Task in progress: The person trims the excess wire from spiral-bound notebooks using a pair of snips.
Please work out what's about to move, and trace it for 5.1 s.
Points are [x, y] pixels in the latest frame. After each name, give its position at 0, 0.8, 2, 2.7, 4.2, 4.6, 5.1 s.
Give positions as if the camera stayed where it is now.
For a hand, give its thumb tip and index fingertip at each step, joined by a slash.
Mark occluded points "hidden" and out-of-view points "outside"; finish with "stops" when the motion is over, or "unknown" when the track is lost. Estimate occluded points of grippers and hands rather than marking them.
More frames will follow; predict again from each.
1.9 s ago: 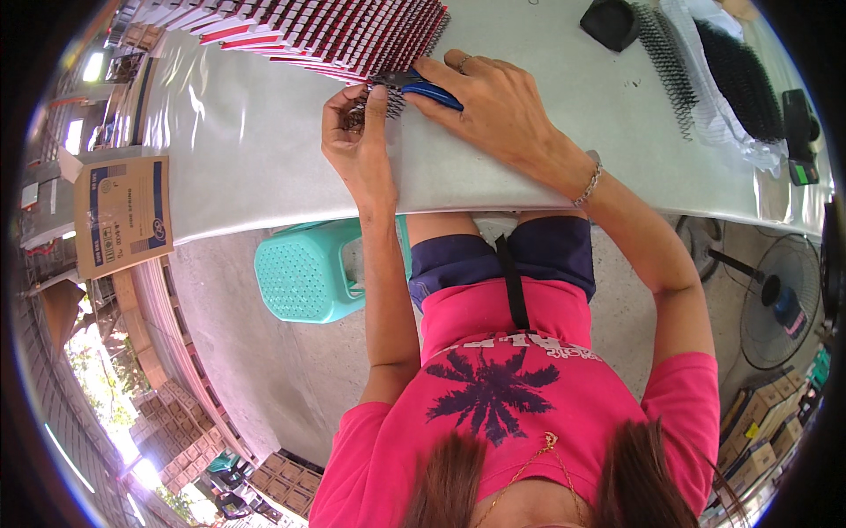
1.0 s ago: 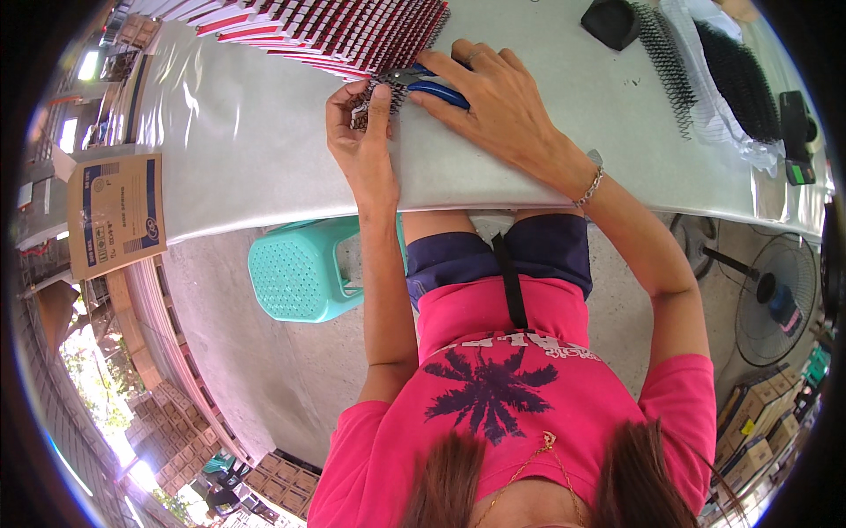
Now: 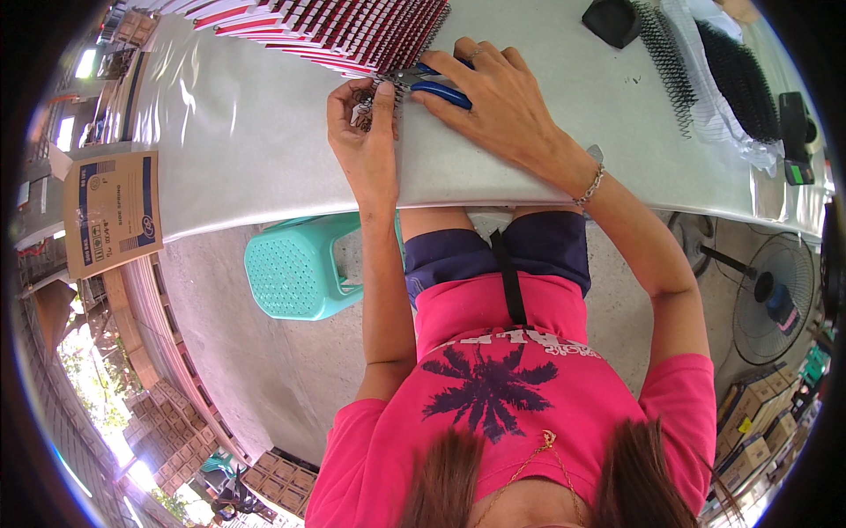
blue-handled wire snips: [428, 79] [434, 81] [430, 85] [442, 84] [440, 88] [523, 47] [553, 52]
bunch of black spiral wire offcuts: [366, 107] [367, 108] [380, 109] [383, 108] [395, 100] [450, 108] [469, 116]
left hand: [387, 85]/[369, 80] [395, 87]/[376, 86] [398, 90]/[384, 86] [407, 98]/[382, 85] [410, 96]/[389, 90] [459, 110]/[441, 101] [422, 91]/[434, 87]
right hand: [422, 97]/[430, 63] [428, 98]/[435, 60] [428, 101]/[441, 75] [437, 99]/[445, 65] [438, 103]/[450, 81] [508, 66]/[522, 30] [451, 136]/[462, 74]

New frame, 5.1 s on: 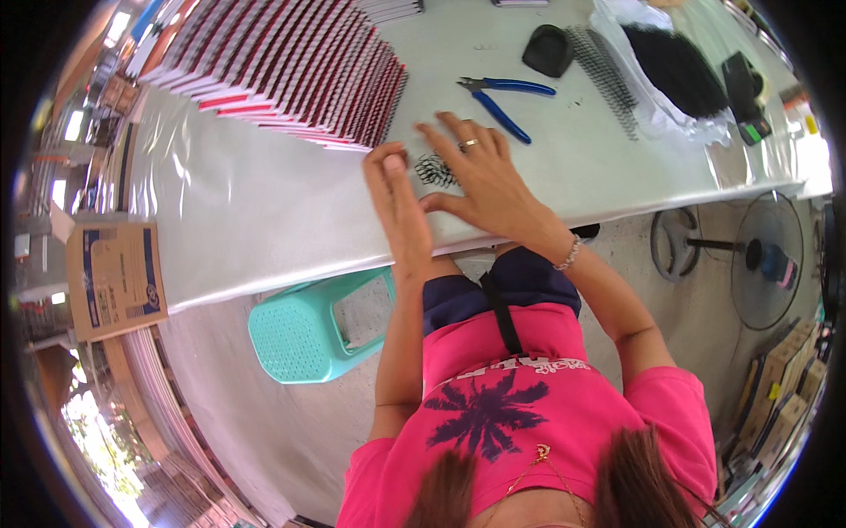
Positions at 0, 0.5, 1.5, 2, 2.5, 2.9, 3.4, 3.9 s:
blue-handled wire snips: [500, 98] [500, 98] [500, 98] [500, 98] [456, 71] [252, 63] [255, 67] [264, 57]
bunch of black spiral wire offcuts: [435, 170] [468, 152] hidden hidden hidden hidden hidden hidden
left hand: [391, 155]/[401, 149] [388, 166]/[386, 154] [439, 168]/[430, 157] [376, 176]/[361, 167] [118, 90]/[134, 74] [160, 46]/[163, 46] stops
right hand: [422, 191]/[423, 134] [451, 161]/[468, 141] [617, 217]/[621, 212] [539, 138]/[550, 92] [464, 100]/[469, 50] [278, 113]/[267, 10] [280, 104]/[271, 29] [280, 108]/[284, 36]

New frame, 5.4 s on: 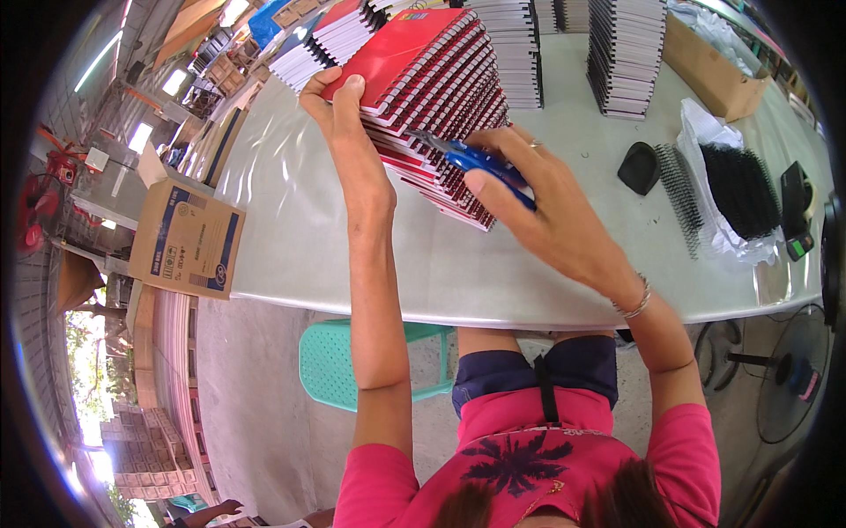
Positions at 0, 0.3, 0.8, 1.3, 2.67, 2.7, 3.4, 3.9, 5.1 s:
blue-handled wire snips: [467, 158] [467, 163] [479, 160] [466, 183] [478, 176] [478, 176] [478, 185] [487, 186] [489, 196]
right hand: [468, 188]/[472, 151] [472, 198]/[485, 134] [479, 198]/[495, 141] [478, 177]/[473, 212] [477, 206]/[492, 156] [475, 206]/[490, 158] [479, 213]/[485, 184] [485, 214]/[502, 161] [486, 215]/[493, 189]

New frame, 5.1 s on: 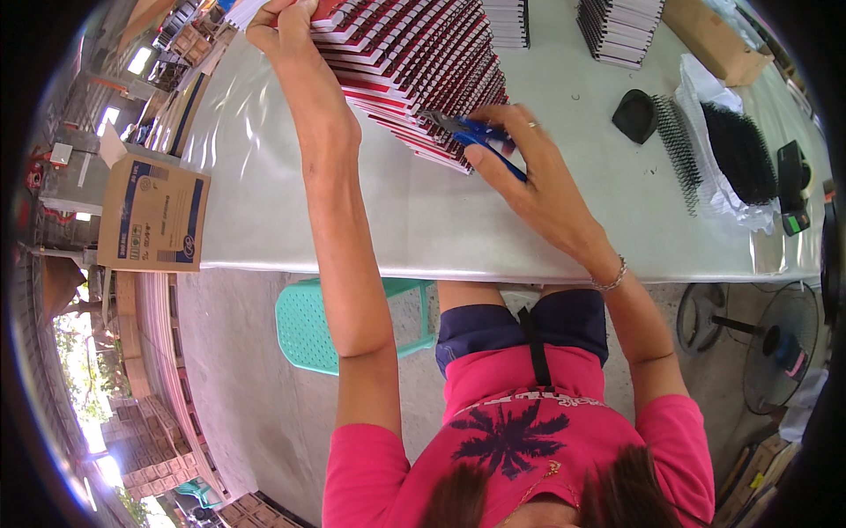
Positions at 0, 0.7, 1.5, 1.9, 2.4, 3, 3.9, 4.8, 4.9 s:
blue-handled wire snips: [472, 135] [475, 142] [479, 142] [472, 150] [485, 151] [481, 157] [493, 150] [482, 158] [480, 159]
left hand: [293, 5]/[286, 2] outside [265, 19]/outside [283, 18]/outside [285, 14]/outside [226, 38]/outside [276, 13]/outside [267, 6]/outside [265, 5]/outside
right hand: [468, 154]/[477, 126] [468, 165]/[476, 135] [473, 166]/[482, 129] [473, 173]/[475, 145] [481, 176]/[495, 128] [485, 154]/[484, 168] [488, 174]/[504, 130] unknown

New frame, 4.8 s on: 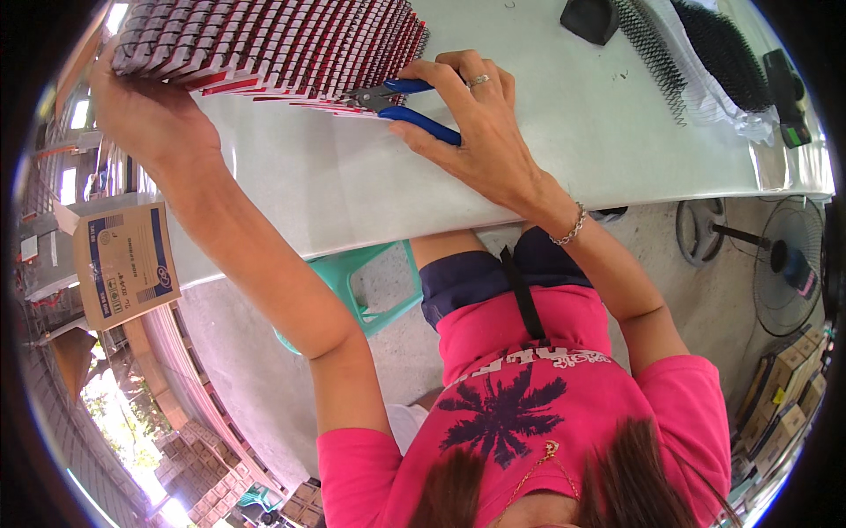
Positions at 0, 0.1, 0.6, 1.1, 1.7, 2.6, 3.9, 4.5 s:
blue-handled wire snips: [398, 101] [397, 102] [387, 101] [398, 104] [399, 96] [402, 103] [416, 104] [473, 81]

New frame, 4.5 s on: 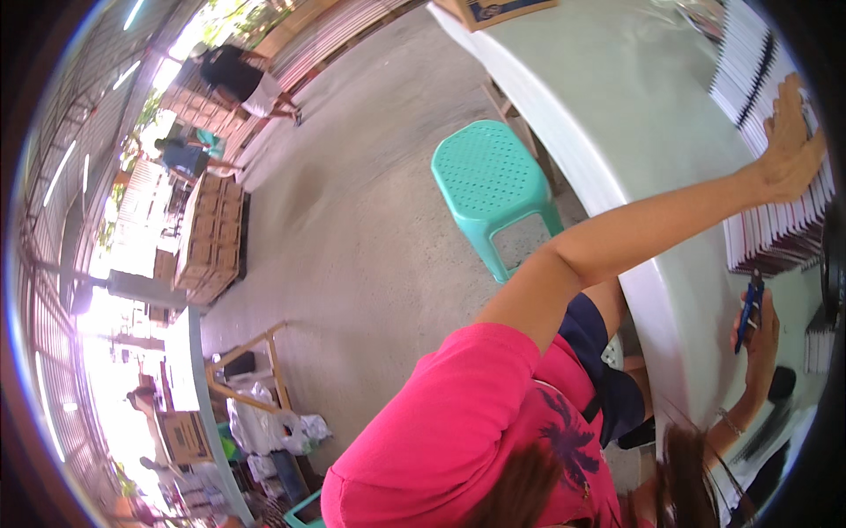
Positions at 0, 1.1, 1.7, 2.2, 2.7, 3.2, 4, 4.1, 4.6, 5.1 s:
blue-handled wire snips: [751, 306] [746, 280] [747, 269] [749, 273] [747, 282] [743, 278] [743, 282] [742, 280] [747, 289] [742, 283]
right hand: [770, 290]/[745, 295] [731, 283]/[758, 286] [732, 272]/[757, 275] [749, 272]/[740, 275] [736, 280]/[760, 287] [729, 279]/[751, 281] [732, 285]/[754, 286] [732, 283]/[752, 286] [737, 278]/[745, 280] [730, 285]/[749, 287]

